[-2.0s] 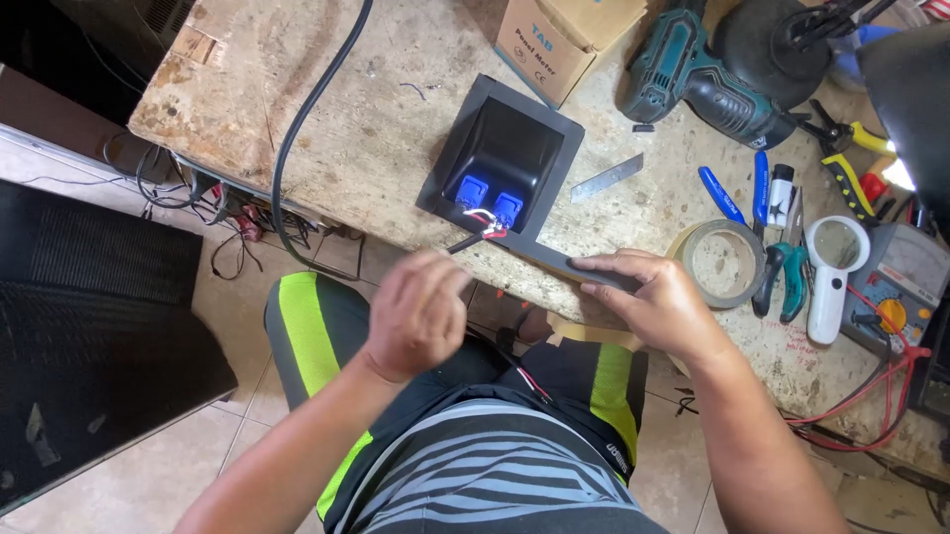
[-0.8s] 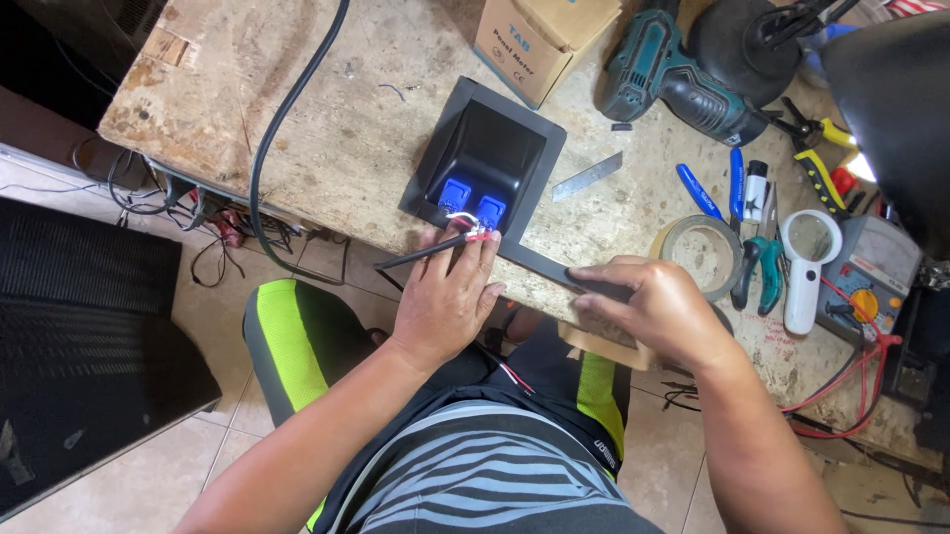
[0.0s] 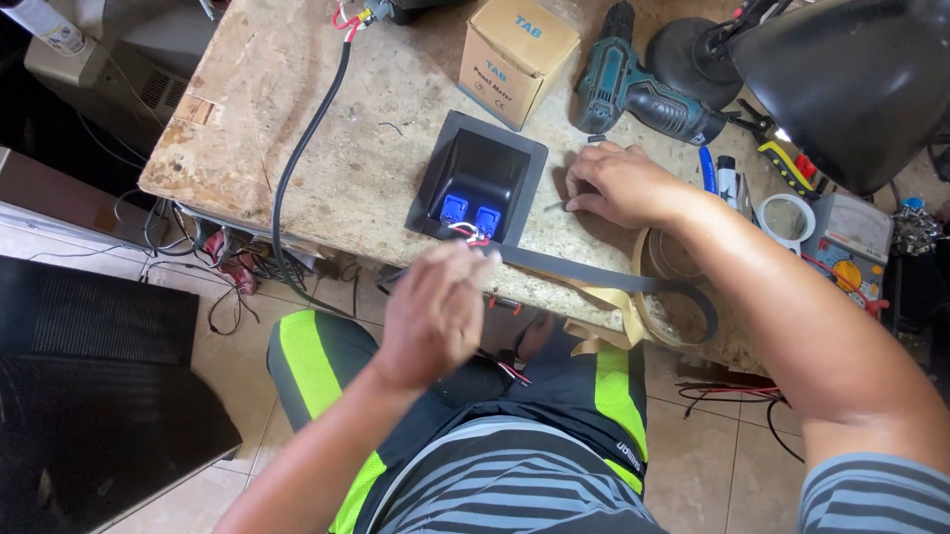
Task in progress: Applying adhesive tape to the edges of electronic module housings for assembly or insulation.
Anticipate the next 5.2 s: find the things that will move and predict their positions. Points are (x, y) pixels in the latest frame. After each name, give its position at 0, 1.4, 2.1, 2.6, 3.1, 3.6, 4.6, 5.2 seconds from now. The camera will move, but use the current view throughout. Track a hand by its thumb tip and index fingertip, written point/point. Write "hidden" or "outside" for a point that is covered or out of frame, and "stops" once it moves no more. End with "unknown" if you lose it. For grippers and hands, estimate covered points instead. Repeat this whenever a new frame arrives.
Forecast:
black housing with two blue connectors: (478, 181) (478, 181) (478, 181) (478, 181) (461, 221) (463, 217) (231, 269) (239, 103)
black housing with blue and grey connectors: (416, 7) (416, 7) (416, 7) (416, 7) (416, 7) (416, 7) outside (473, 231)
metal cutter blade: (561, 205) (521, 273) (521, 286) (629, 183) (639, 178) stops
dark grey foam tape strip: (631, 282) (616, 230) (614, 219) (707, 221) stops
left hand: (476, 281)/(496, 260) (537, 254)/(556, 237) (541, 252)/(547, 247) (521, 175)/(532, 160) (450, 302)/(463, 289) (444, 299)/(459, 286) (181, 401)/(164, 388) (189, 176)/(192, 172)
right hand: (568, 209)/(576, 190) (525, 285)/(525, 278) (529, 303)/(526, 301) (592, 222)/(597, 216) (499, 308)/(501, 284) (491, 308)/(498, 277) outside (529, 172)/(521, 178)

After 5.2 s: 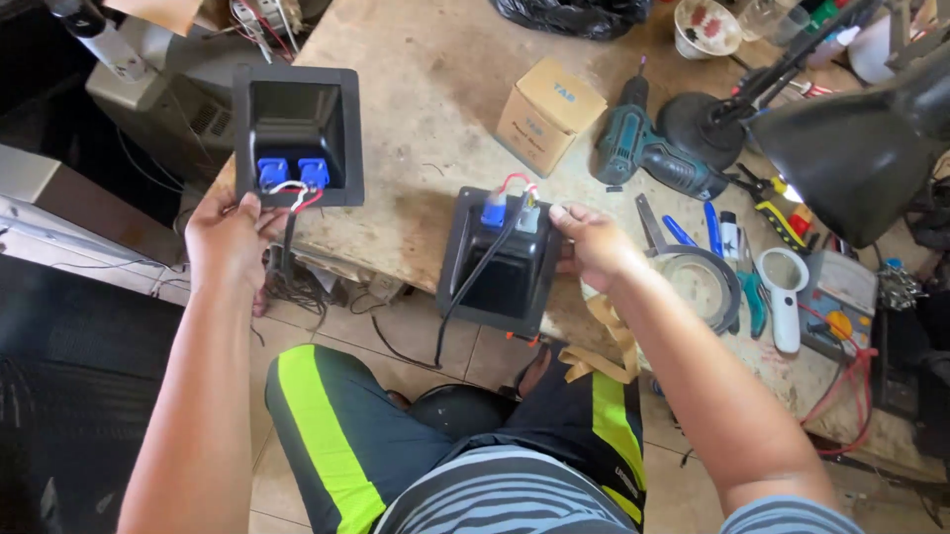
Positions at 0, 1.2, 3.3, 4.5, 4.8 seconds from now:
black housing with two blue connectors: (298, 133) (407, 140) stops
black housing with blue and grey connectors: (500, 260) (525, 246) stops
tan tape backing paper: (612, 338) (629, 305) (643, 306) (608, 321) (612, 331)
left hand: (248, 193)/(247, 190) (543, 358)/(532, 338) (496, 63)/(491, 58) (620, 284)/(618, 293) (636, 289)/(618, 302)
right hand: (551, 211)/(544, 216) (640, 354)/(636, 337) (722, 327)/(710, 314) (643, 303)/(644, 270) (641, 305)/(643, 276)

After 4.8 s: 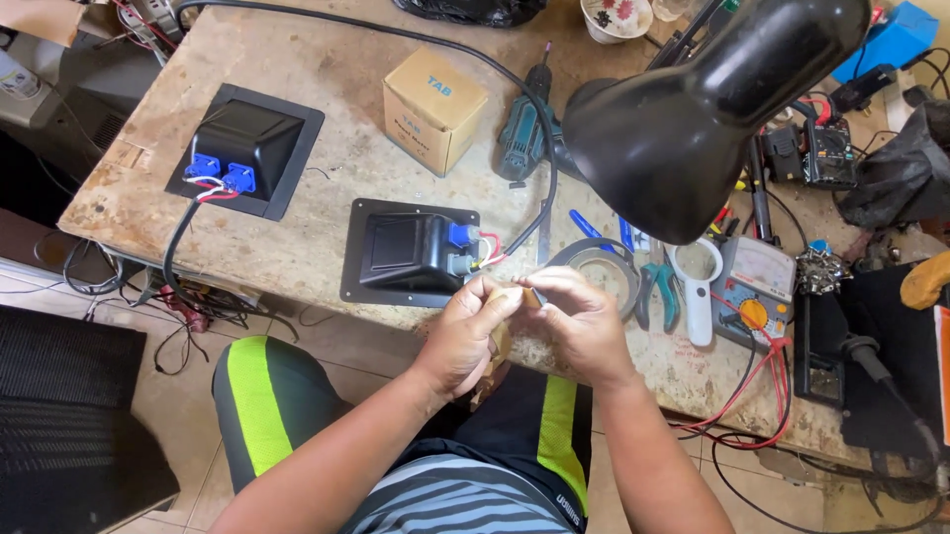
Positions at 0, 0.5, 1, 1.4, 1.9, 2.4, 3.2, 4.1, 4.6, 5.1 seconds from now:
dark grey foam tape strip: (591, 246) (583, 246) (584, 246) (577, 248) (574, 250) (574, 261) (533, 269) (518, 278) (508, 297) (521, 269)
tan tape backing paper: (500, 338) (508, 295) (521, 299) (519, 312) (518, 320) (516, 338) (463, 328) (513, 325) (534, 324) hidden
left hand: (517, 293)/(499, 308) (526, 280)/(510, 293) (528, 299)/(512, 306) (534, 318)/(518, 316) (535, 330)/(521, 329) (492, 378)/(483, 380) (468, 346)/(452, 329) (422, 328)/(423, 324) (390, 313)/(390, 311) (375, 306)/(372, 302)
right hand: (525, 310)/(527, 278) (542, 290)/(549, 295) (565, 292)/(560, 285) (561, 295)/(556, 294) (554, 309)/(547, 298) (604, 274)/(592, 273) (471, 340)/(470, 342) (464, 330)/(469, 336) (552, 338)/(565, 333) (444, 322)/(441, 313)

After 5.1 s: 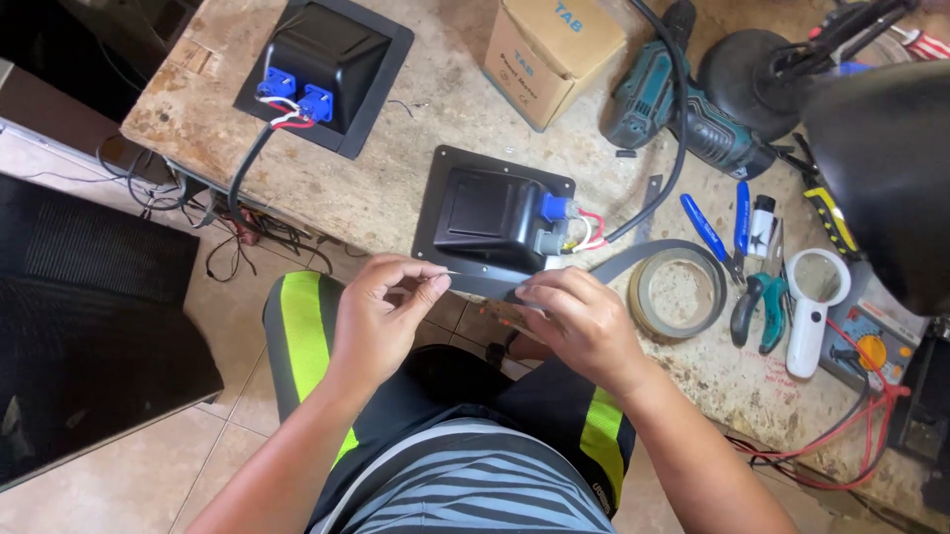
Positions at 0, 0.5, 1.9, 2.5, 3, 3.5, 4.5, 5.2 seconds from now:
dark grey foam tape strip: (616, 263) (603, 251) (596, 253) (593, 253) (585, 252) (586, 251) (611, 257) (596, 251)
left hand: (448, 279)/(445, 274) (418, 253)/(418, 244) (413, 256)/(416, 252) (417, 252)/(412, 252) (415, 278)/(435, 254) (457, 312)/(445, 261) (400, 267)/(417, 227) (419, 266)/(427, 220)
right hand: (518, 307)/(518, 298) (487, 276)/(481, 267) (485, 276)/(483, 273) (487, 277)/(480, 272) (478, 278)/(473, 269) (486, 276)/(481, 271) (474, 258)/(472, 255) (481, 270)/(476, 265)

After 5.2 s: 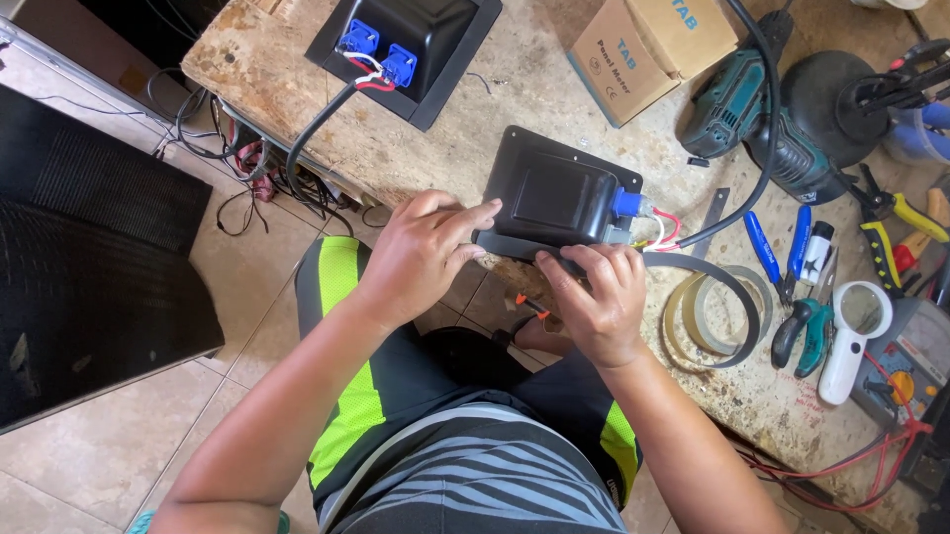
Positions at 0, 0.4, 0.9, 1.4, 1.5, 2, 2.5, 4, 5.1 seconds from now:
left hand: (481, 251)/(499, 205) (474, 247)/(487, 228) (485, 229)/(480, 231) (482, 231)/(475, 234) (481, 231)/(475, 233) (480, 233)/(473, 236) (482, 231)/(475, 233) (487, 231)/(478, 233) (482, 219)/(474, 221)
right hand: (548, 263)/(543, 257) (551, 267)/(546, 260) (549, 265)/(540, 254) (528, 301)/(535, 256) (527, 304)/(536, 257) (540, 279)/(527, 256) (541, 279)/(527, 256) (546, 270)/(528, 254) (533, 283)/(526, 255)

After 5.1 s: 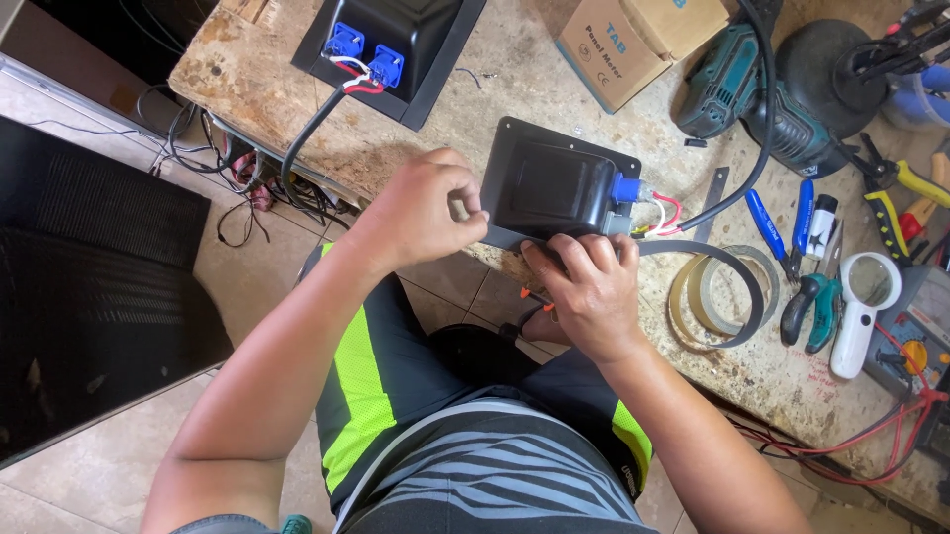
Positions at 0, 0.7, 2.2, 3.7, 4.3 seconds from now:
dark grey foam tape strip: (671, 246) (672, 245) (712, 266) (643, 273) (739, 304)
left hand: (478, 215)/(470, 218) (476, 232)/(471, 235) (541, 294)/(523, 238) (585, 322)/(574, 255) (583, 314)/(572, 255)
right hand: (533, 276)/(524, 249) (536, 278)/(526, 250) (592, 273)/(577, 261) (650, 284)/(654, 293) (625, 281)/(615, 271)

